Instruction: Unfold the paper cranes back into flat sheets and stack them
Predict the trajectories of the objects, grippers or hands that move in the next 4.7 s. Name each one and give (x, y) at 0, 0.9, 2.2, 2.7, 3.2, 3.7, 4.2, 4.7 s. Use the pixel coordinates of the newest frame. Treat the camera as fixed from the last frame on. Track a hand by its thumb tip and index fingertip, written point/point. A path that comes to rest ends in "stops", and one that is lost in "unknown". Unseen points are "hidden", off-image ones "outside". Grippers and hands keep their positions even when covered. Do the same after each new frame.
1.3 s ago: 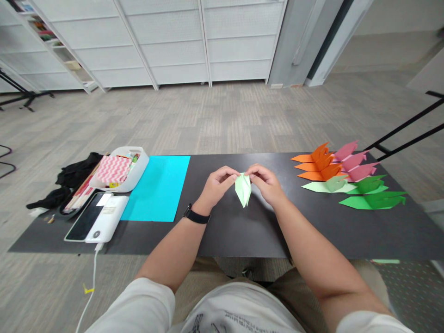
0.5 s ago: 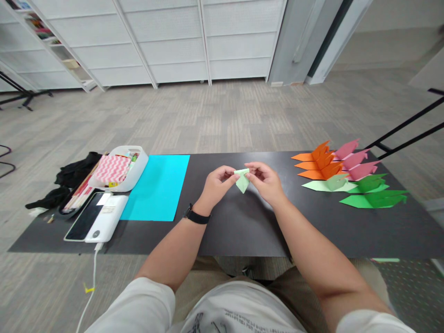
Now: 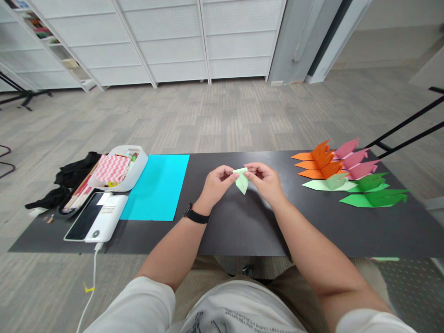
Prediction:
light green paper crane: (241, 180) (240, 183) (245, 179) (238, 173) (242, 174) (246, 170) (242, 164) (245, 168)
left hand: (239, 174)/(234, 176) (240, 176)/(238, 177) (242, 178)/(240, 177) (235, 171)/(232, 173) (232, 173)/(236, 163) (232, 171)/(233, 171) stops
right hand: (244, 173)/(244, 167) (243, 174)/(243, 177) (249, 168)/(248, 171) (241, 174)/(243, 174) (244, 172)/(245, 168) (249, 166)/(248, 166) (251, 166)/(252, 165) (254, 165)/(254, 170)

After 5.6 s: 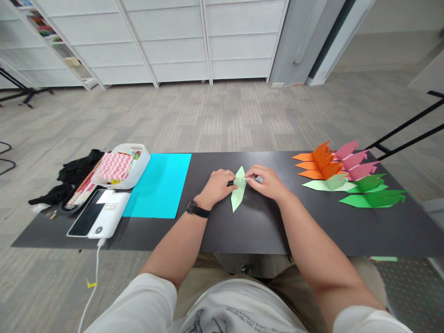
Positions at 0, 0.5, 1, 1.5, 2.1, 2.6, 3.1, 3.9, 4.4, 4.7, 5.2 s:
left hand: (237, 188)/(237, 185) (238, 187)/(235, 186) (239, 178)/(239, 178) (235, 176)/(237, 175) (237, 177)/(238, 176) (237, 177)/(237, 176) (243, 180)/(242, 176) (240, 175)/(238, 178) (241, 176)/(240, 178) (243, 177)/(242, 179) (244, 180)/(242, 180)
right hand: (246, 181)/(245, 181) (243, 189)/(243, 186) (245, 181)/(247, 181) (257, 169)/(251, 161) (256, 168)/(252, 163) (256, 169)/(255, 170) (250, 176)/(248, 176) (248, 177)/(246, 175) (247, 177)/(246, 177) (245, 179)/(243, 179) (245, 180)/(242, 180)

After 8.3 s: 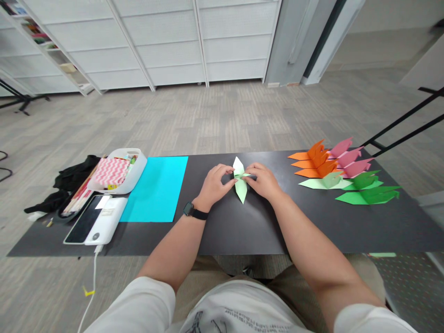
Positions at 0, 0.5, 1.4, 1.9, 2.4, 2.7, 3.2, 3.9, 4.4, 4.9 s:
light green paper crane: (240, 179) (237, 184) (236, 183) (263, 173) (365, 216) (350, 206) (344, 198) (337, 197) stops
left hand: (235, 180)/(235, 173) (233, 182)/(232, 183) (232, 185)/(236, 178) (225, 170)/(228, 168) (225, 174)/(227, 172) (226, 175)/(227, 172) (227, 176)/(229, 173) (227, 176)/(230, 174) (227, 176)/(229, 174) (228, 174)/(231, 170)
right hand: (244, 177)/(242, 178) (242, 183)/(241, 179) (243, 183)/(242, 183) (269, 171)/(271, 175) (361, 217)/(359, 221) (350, 210)/(348, 212) (346, 205)/(342, 205) (339, 204)/(337, 203) (339, 204)/(339, 202) outside/(436, 164)

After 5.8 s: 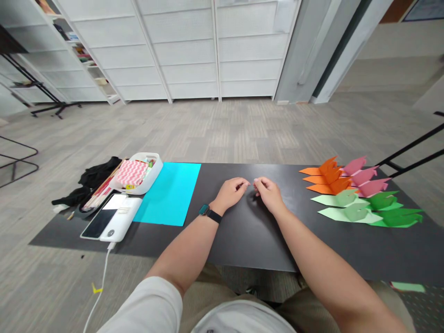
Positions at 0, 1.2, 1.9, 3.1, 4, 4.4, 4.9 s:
light green paper crane: (351, 214) (351, 214) (351, 214) (347, 210) (254, 193) (245, 182) (248, 184)
left hand: (247, 185)/(250, 188) (251, 191)/(253, 193) (252, 193)/(254, 195) (245, 185)/(247, 184) (253, 192)/(252, 187) (245, 180)/(245, 180) (248, 181)/(247, 182)
right hand: (254, 180)/(253, 186) (254, 180)/(255, 186) (254, 179)/(255, 186) (361, 224)/(373, 217) (263, 189)/(261, 190) (254, 181)/(255, 180) (256, 180)/(257, 180)

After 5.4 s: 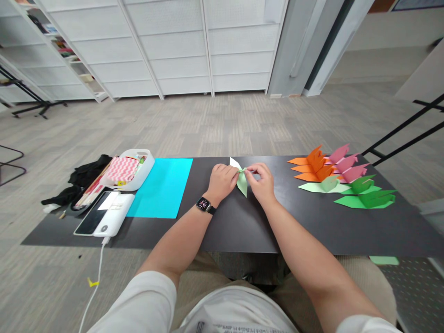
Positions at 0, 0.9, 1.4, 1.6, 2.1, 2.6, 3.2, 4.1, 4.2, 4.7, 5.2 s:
light green paper crane: (240, 177) (245, 173) (248, 170) (250, 170) (251, 170) (249, 165) (246, 170) (237, 173) (238, 173) (240, 176) (239, 172)
right hand: (247, 171)/(246, 172) (251, 171)/(252, 166) (243, 176)/(243, 176) (240, 178)/(240, 174) (237, 180)/(238, 174) (242, 175)/(242, 176) stops

